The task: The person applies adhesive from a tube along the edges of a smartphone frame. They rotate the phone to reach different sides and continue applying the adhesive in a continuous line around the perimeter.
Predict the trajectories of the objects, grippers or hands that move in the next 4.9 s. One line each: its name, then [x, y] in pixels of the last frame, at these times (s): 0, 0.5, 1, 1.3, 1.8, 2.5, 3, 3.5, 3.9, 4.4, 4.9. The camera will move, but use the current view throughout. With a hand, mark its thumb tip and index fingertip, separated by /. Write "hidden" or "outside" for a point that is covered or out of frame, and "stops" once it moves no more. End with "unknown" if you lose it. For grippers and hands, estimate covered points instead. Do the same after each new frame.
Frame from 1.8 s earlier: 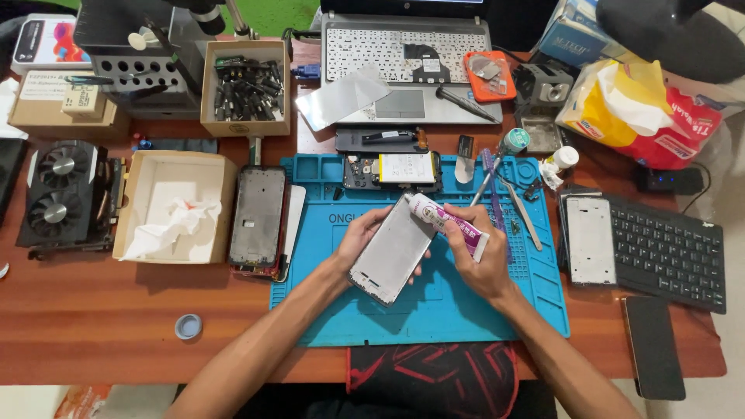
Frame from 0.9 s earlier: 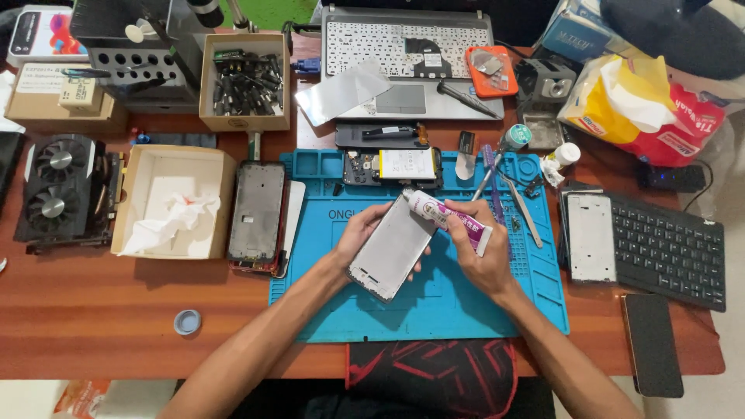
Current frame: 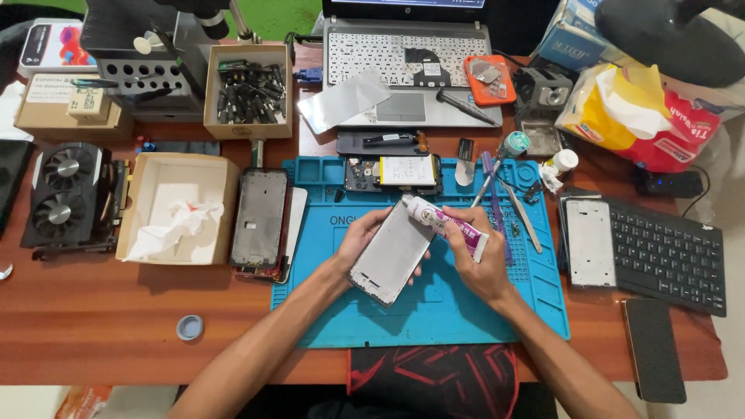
white and purple adhesive tube: [449, 227] [449, 227] [449, 227] [450, 227] [446, 230] [445, 230] [443, 234] [442, 234] [440, 236] stops
right hand: [446, 225]/[444, 217] [446, 225]/[445, 216] [446, 227]/[445, 218] [449, 224]/[445, 214] [446, 227]/[440, 217] [446, 227]/[440, 219] [441, 231]/[437, 223] [442, 230]/[436, 223] [440, 234]/[433, 224] stops

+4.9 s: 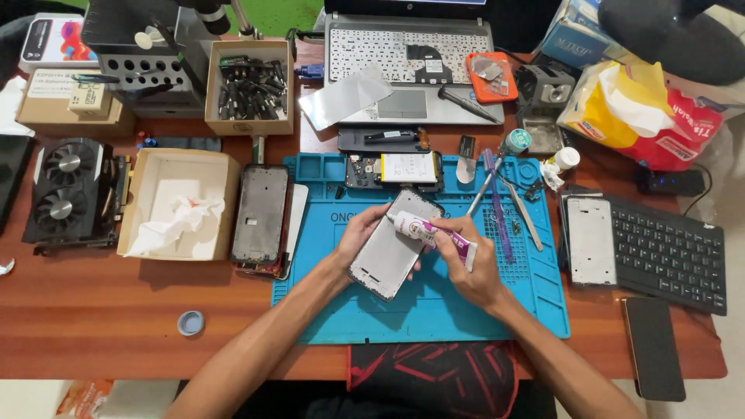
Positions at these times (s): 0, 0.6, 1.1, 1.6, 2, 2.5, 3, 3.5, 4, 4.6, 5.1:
white and purple adhesive tube: [436, 237] [436, 238] [433, 242] [434, 241] [429, 244] [429, 245] [429, 243] [425, 247] [422, 253] stops
left hand: [394, 204]/[420, 225] [393, 204]/[420, 227] [392, 204]/[419, 226] [392, 204]/[419, 226] [391, 203]/[420, 212] [395, 204]/[418, 220] [398, 201]/[421, 213] [399, 201]/[419, 208] stops
right hand: [439, 235]/[430, 225] [439, 237]/[430, 227] [435, 240]/[428, 230] [437, 238]/[427, 229] [432, 242]/[425, 233] [433, 243]/[425, 234] [433, 243]/[426, 233] [428, 246]/[420, 235] [425, 253]/[417, 242] stops

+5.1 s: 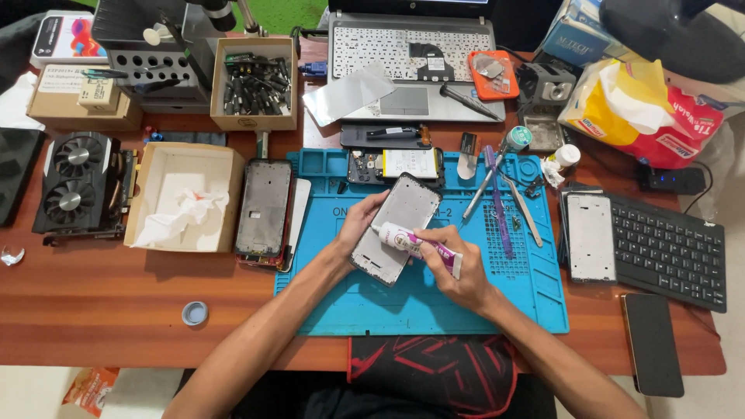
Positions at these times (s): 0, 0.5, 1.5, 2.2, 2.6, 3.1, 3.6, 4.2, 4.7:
white and purple adhesive tube: [421, 247] [419, 252] [415, 255] [411, 260] [413, 257] [411, 262] [410, 266] [406, 270] [404, 273]
right hand: [425, 247]/[418, 236] [419, 252]/[412, 240] [420, 255]/[412, 244] [414, 261]/[407, 250] [418, 257]/[410, 246] [415, 261]/[407, 250] [413, 264]/[405, 253] [410, 270]/[401, 258] [408, 271]/[398, 262]

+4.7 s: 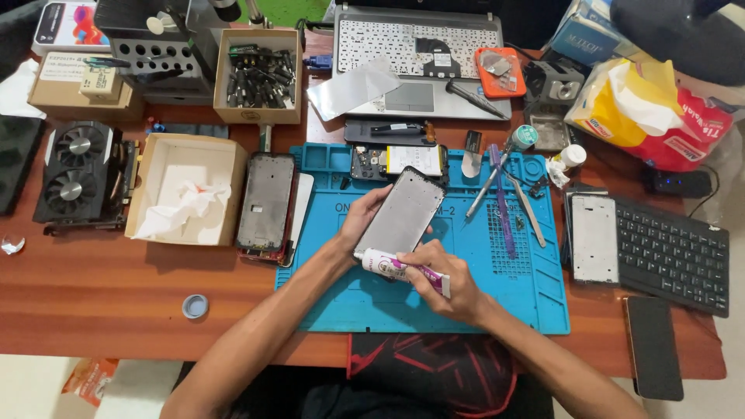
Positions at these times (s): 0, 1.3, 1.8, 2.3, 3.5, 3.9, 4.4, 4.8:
white and purple adhesive tube: [406, 271] [408, 273] [408, 273] [409, 273] [416, 259] [414, 261] [417, 257] [499, 216]
left hand: [405, 181]/[429, 194] [405, 181]/[428, 194] [406, 180]/[429, 193] [406, 183]/[430, 196] [398, 191]/[416, 193] [399, 191]/[418, 191] [393, 192]/[408, 192] [400, 188]/[425, 196]
right hand: [410, 270]/[401, 260] [410, 274]/[402, 263] [411, 274]/[401, 264] [411, 272]/[401, 261] [419, 261]/[410, 249] [416, 262]/[408, 251] [420, 257]/[413, 244] [507, 216]/[505, 204]

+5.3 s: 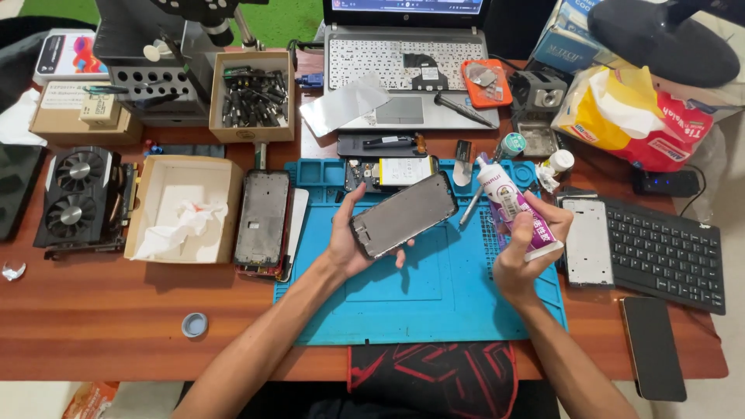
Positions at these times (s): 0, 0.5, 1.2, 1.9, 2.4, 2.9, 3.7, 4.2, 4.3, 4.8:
silver smartphone frame with black rim: [404, 216] [415, 224] [419, 227] [422, 228] [417, 242] [411, 251] stops
white and purple adhesive tube: [518, 211] [503, 206] [509, 188] [517, 182] [448, 226] [458, 222] [437, 230] stops
left hand: [362, 183]/[416, 200] [365, 181]/[419, 206] [367, 187]/[413, 212] [369, 190]/[408, 203] [379, 193]/[416, 212] [375, 193]/[408, 211] [379, 200]/[404, 219] stops
right hand: [530, 211]/[532, 202] [510, 201]/[505, 193] [527, 188]/[509, 172] [523, 184]/[523, 168] [443, 231]/[439, 214] [455, 223]/[448, 207] [434, 230]/[433, 218] stops

